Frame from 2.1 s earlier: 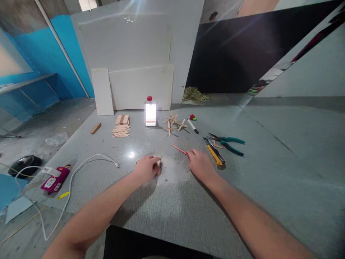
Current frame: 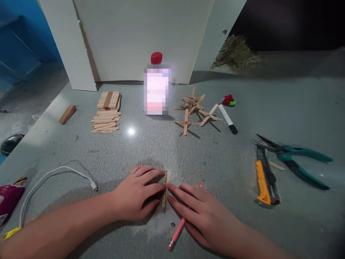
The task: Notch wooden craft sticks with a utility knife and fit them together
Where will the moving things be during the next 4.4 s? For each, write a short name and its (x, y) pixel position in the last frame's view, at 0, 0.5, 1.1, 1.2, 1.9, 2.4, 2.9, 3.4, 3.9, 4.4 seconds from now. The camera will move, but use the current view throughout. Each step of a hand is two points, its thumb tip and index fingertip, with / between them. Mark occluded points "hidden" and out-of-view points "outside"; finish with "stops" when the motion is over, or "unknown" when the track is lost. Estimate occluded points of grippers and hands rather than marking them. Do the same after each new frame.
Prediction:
pink pencil: (185, 218) (186, 215) (186, 210) (187, 211) (194, 216) (194, 214) (195, 214) (198, 216) stops
wooden craft stick: (166, 190) (167, 190) (168, 190) (168, 191) (172, 204) (174, 193) stops
small clear triangle ruler: (162, 191) (164, 192) (164, 192) (164, 193) (165, 193) (168, 191) (170, 191) (170, 200) (163, 197) (166, 194)
left hand: (158, 200)/(166, 189) (159, 204)/(167, 192) (163, 207)/(168, 191) (163, 206)/(168, 190) (163, 206)/(168, 193) (168, 203)/(172, 185) (171, 206)/(172, 190) (173, 215)/(167, 190) (171, 211)/(164, 194) (168, 210)/(167, 196)
right hand: (182, 212)/(167, 199) (184, 209)/(167, 197) (185, 210)/(168, 194) (186, 210)/(168, 194) (186, 203)/(174, 196) (180, 197)/(177, 196) (178, 195)/(177, 195) (184, 196)/(181, 200) stops

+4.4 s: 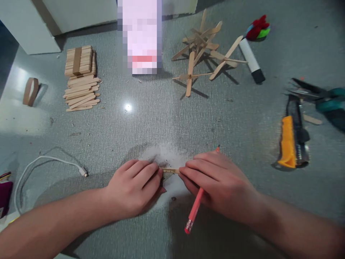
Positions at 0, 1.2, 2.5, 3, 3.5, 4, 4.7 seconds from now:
pink pencil: (202, 191) (202, 191) (203, 191) (202, 191) (202, 190) (226, 174) (214, 188)
small clear triangle ruler: (162, 171) (163, 163) stops
left hand: (166, 188)/(163, 174) (161, 183)/(169, 179) (162, 182)/(169, 177) (162, 183)/(168, 177) (162, 182)/(168, 177) (163, 180)/(170, 176) (164, 179)/(168, 177)
right hand: (184, 173)/(180, 175) (187, 174)/(182, 175) (189, 174)/(183, 176) (188, 174)/(183, 176) (187, 173)/(182, 176) (225, 172)/(203, 175) (186, 171)/(196, 184)

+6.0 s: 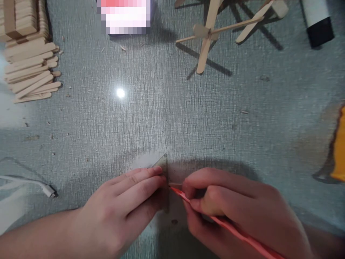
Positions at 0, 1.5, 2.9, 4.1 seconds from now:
pink pencil: (232, 228) (230, 227) (230, 226) (252, 246)
right hand: (190, 190)/(206, 218) (191, 190)/(206, 218) (193, 190)/(208, 216) (208, 201)/(187, 203)

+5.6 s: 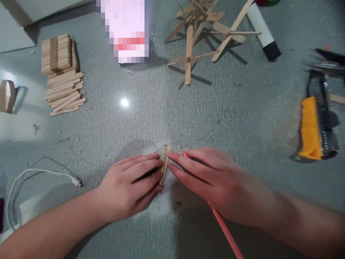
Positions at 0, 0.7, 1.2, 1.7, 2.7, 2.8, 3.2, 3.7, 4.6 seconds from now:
pink pencil: (215, 211) (208, 201) (206, 194) (201, 186) (206, 179) (210, 178) (218, 173) (210, 178) (189, 185)
wooden craft stick: (165, 166) (160, 163) (159, 161) (158, 159) stops
small clear triangle ruler: (161, 161) (156, 159) (153, 152) stops
left hand: (161, 186)/(166, 177) (158, 179)/(160, 170) (155, 174)/(156, 162) (151, 171)/(155, 160) (150, 172)/(155, 160) (150, 172)/(155, 160) (150, 171)/(154, 160) stops
right hand: (186, 177)/(169, 168) (181, 169)/(164, 167) (177, 167)/(161, 163) (173, 166)/(160, 163) (172, 166)/(159, 164) (177, 160)/(162, 157) (171, 158)/(177, 165) (169, 157)/(174, 168) (171, 160)/(156, 158)

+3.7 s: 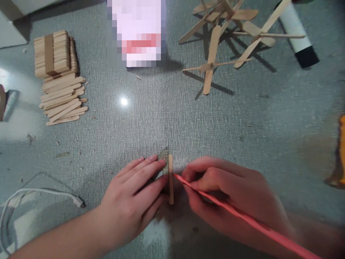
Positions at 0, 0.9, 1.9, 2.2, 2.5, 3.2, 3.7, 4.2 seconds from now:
pink pencil: (251, 221) (219, 223) (249, 219) (249, 219) (249, 218) (248, 218) (251, 218) (252, 218)
right hand: (188, 180)/(197, 198) (190, 183)/(172, 181) (188, 180)/(201, 200) (186, 181)/(201, 198) (185, 181)/(202, 197) (186, 181)/(205, 199) stops

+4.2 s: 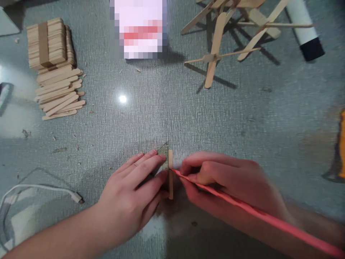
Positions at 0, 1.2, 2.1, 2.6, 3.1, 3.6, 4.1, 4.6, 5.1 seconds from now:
pink pencil: (253, 212) (253, 212) hidden (196, 197) (191, 185) (197, 175) (207, 181) (210, 182) (223, 187)
wooden craft stick: (171, 174) (171, 174) (171, 174) (164, 175) (167, 181) (170, 170) (177, 175) (184, 170) (191, 172)
small clear triangle ruler: (164, 163) (164, 162) (160, 169) (156, 171) (151, 165) (146, 160) (148, 170) (180, 168) (185, 168)
left hand: (162, 189)/(169, 177) (160, 189)/(166, 178) (165, 190)/(161, 177) (153, 175)/(150, 172) (155, 165)/(151, 148) (155, 167)/(146, 151) (158, 177)/(149, 158) (182, 174)/(179, 163) (193, 189)/(191, 166)
right hand: (185, 177)/(205, 196) (185, 179)/(203, 197) (221, 185)/(211, 192) (176, 182)/(162, 168) (176, 176)/(169, 172) (178, 174)/(169, 155) (184, 182)/(174, 162) (199, 171)/(197, 178) (204, 171)/(198, 177)

